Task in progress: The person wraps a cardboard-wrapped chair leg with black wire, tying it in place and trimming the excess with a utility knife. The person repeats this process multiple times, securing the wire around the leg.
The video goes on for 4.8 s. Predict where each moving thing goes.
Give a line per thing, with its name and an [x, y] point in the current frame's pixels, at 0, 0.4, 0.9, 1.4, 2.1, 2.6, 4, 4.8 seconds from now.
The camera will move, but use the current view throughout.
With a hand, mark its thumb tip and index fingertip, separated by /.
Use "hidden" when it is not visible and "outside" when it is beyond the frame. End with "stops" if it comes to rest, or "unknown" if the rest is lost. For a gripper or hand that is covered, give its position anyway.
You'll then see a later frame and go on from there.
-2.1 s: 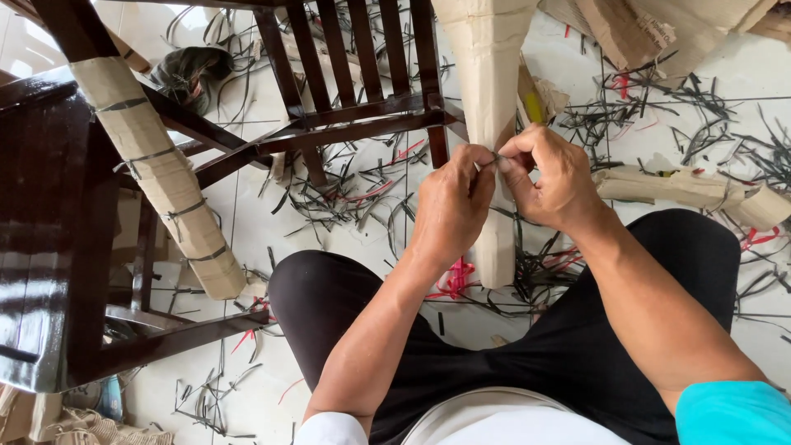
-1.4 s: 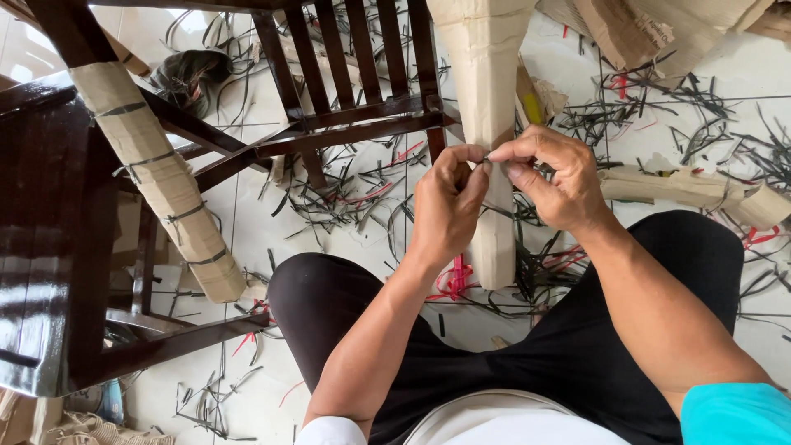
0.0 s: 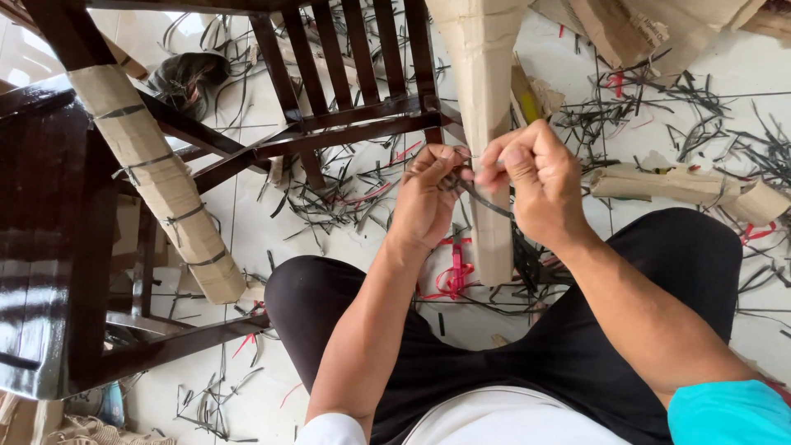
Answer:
left hand: [450, 153]/[454, 157] [444, 143]/[446, 149] [431, 150]/[436, 166] [457, 185]/[464, 180] [461, 169]/[465, 169] [456, 170]/[458, 167] [461, 177]/[461, 180] [455, 164]/[452, 162]
right hand: [508, 140]/[497, 168] [492, 139]/[495, 169] [524, 136]/[521, 160] [481, 171]/[488, 190] [479, 181]/[478, 177] [492, 161]/[483, 159] [470, 182]/[477, 187] [476, 188]/[474, 188]

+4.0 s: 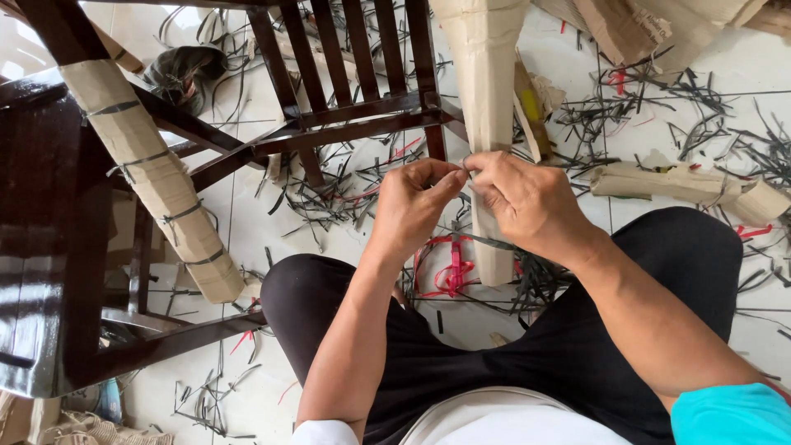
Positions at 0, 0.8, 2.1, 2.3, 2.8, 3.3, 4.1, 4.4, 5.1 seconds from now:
black plastic tie strip: [467, 169] [461, 159] [470, 157] [471, 157] [472, 157] [473, 163] [484, 156] [474, 156] [480, 161]
left hand: [461, 175]/[461, 178] [455, 162]/[452, 160] [459, 166]/[463, 159] [460, 165]/[462, 156] [456, 173]/[444, 134] [466, 170]/[446, 124] [458, 165]/[459, 168] [463, 155]/[458, 163] [389, 195]/[389, 218]
right hand: [471, 181]/[477, 186] [477, 187]/[474, 188] [492, 164]/[481, 161] [492, 165]/[481, 162] [498, 160]/[485, 156] [488, 163]/[478, 155] [517, 139]/[517, 165] [500, 150]/[501, 167] [512, 143]/[520, 158]

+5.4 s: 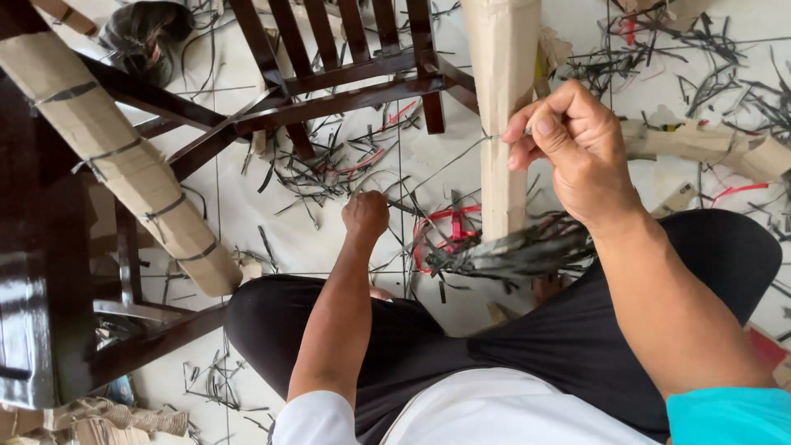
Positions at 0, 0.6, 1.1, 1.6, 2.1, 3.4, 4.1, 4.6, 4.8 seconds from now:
bundle of black plastic strips: [519, 251] [464, 253] [475, 252] [467, 248] [435, 217] [404, 233] [414, 212] [402, 235] [407, 238]
left hand: [384, 198]/[380, 208] [424, 167]/[420, 143] [436, 222]/[459, 208] [425, 227]/[421, 215] [411, 176]/[402, 181] [412, 199]/[407, 192] [394, 190]/[386, 186] [413, 208]/[406, 202] [408, 206]/[403, 201]
right hand: [534, 116]/[540, 134] [536, 130]/[540, 143] [536, 139]/[543, 150] [535, 141]/[542, 151] [534, 154]/[531, 147] [419, 205]/[417, 205] [671, 115]/[646, 130] [413, 226]/[406, 185] [409, 213]/[418, 221]

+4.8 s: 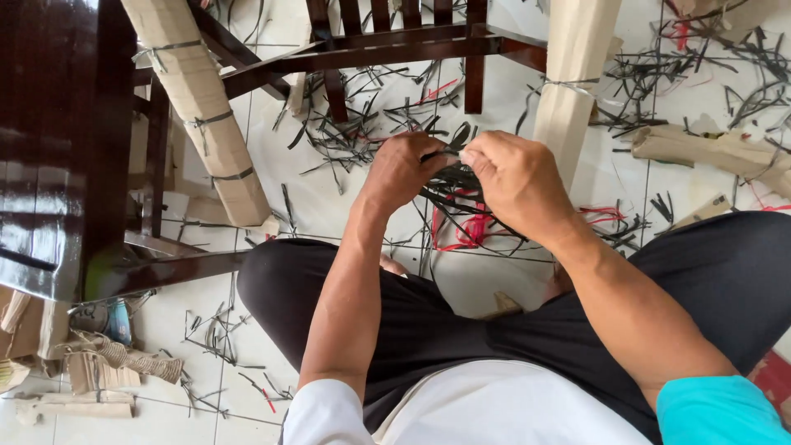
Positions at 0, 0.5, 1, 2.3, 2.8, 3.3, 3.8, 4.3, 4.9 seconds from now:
bundle of black plastic strips: [451, 185] [441, 182] [411, 178] outside [753, 79] [722, 53] [709, 73] stops
pink utility knife with red ribbon: [477, 224] [477, 224] [477, 224] [477, 224] [477, 224] [477, 224] [477, 224] [477, 224] [561, 204]
left hand: [453, 159]/[447, 154] [414, 151]/[415, 121] [367, 142]/[356, 131] [466, 109]/[497, 68] [497, 119]/[490, 95] [474, 99]/[473, 88] [448, 104]/[452, 104] [475, 120]/[461, 148] [536, 126]/[531, 68]
right hand: [464, 151]/[471, 162] [774, 108]/[731, 125] [560, 168]/[539, 137] [707, 82]/[695, 126] unknown

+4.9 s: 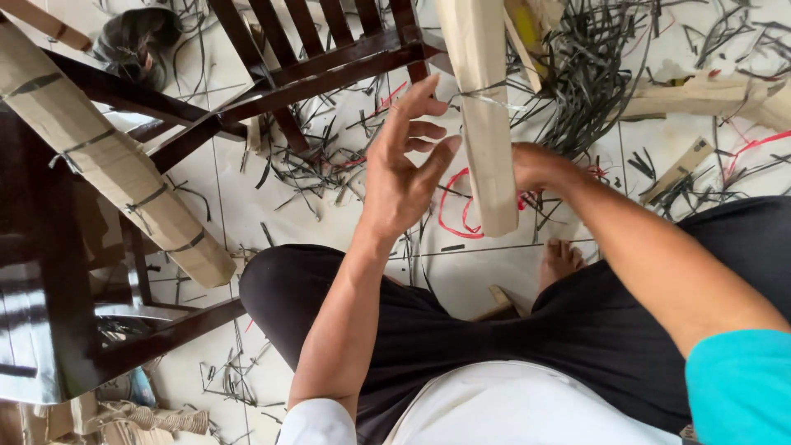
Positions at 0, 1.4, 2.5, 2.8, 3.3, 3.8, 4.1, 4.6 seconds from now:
black plastic tie strip: [480, 91] [464, 96] [472, 96] [471, 97] [469, 93] [471, 95] [465, 97] [478, 91]
pink utility knife with red ribbon: [522, 195] [538, 140] [571, 96] [600, 93] [644, 80] [541, 104] [500, 142] [445, 186]
left hand: [456, 138]/[433, 83] [433, 95]/[425, 113] [453, 117]/[452, 114] [411, 130]/[402, 151] [319, 99]/[297, 137] [426, 124]/[412, 79] [438, 123]/[435, 133] [401, 140]/[411, 139]
right hand: [495, 172]/[502, 165] [534, 172]/[512, 156] [573, 111]/[538, 123] [594, 118]/[596, 129] [647, 89]/[630, 69] [532, 119]/[541, 140] [497, 157]/[516, 153] [446, 212]/[463, 206]

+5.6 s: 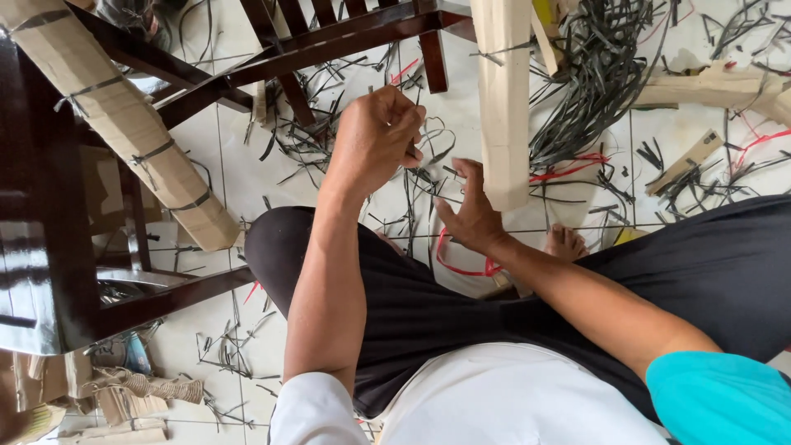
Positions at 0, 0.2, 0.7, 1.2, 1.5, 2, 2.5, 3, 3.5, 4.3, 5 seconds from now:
black plastic tie strip: [414, 155] [430, 144] [449, 170] [490, 134] [535, 120] [542, 128] [484, 154] [481, 133] [508, 153] [482, 144] [504, 147]
left hand: [414, 111]/[420, 123] [426, 129]/[430, 138] [442, 91]/[444, 108] [421, 72]/[419, 95] [432, 69]/[438, 85] [521, 116]/[515, 119] [479, 130]/[496, 147] [472, 128]/[464, 150] [494, 139]/[497, 159] [491, 150]/[497, 161] [492, 157]/[490, 153]
right hand: [439, 202]/[455, 164] [418, 191]/[432, 158] [462, 211]/[439, 239] [591, 181]/[615, 210] [676, 150]/[692, 154] [586, 121]/[557, 134] [522, 130]/[513, 139] [529, 124]/[535, 135] [476, 209]/[484, 212] [491, 140]/[481, 124] [524, 123]/[525, 134]

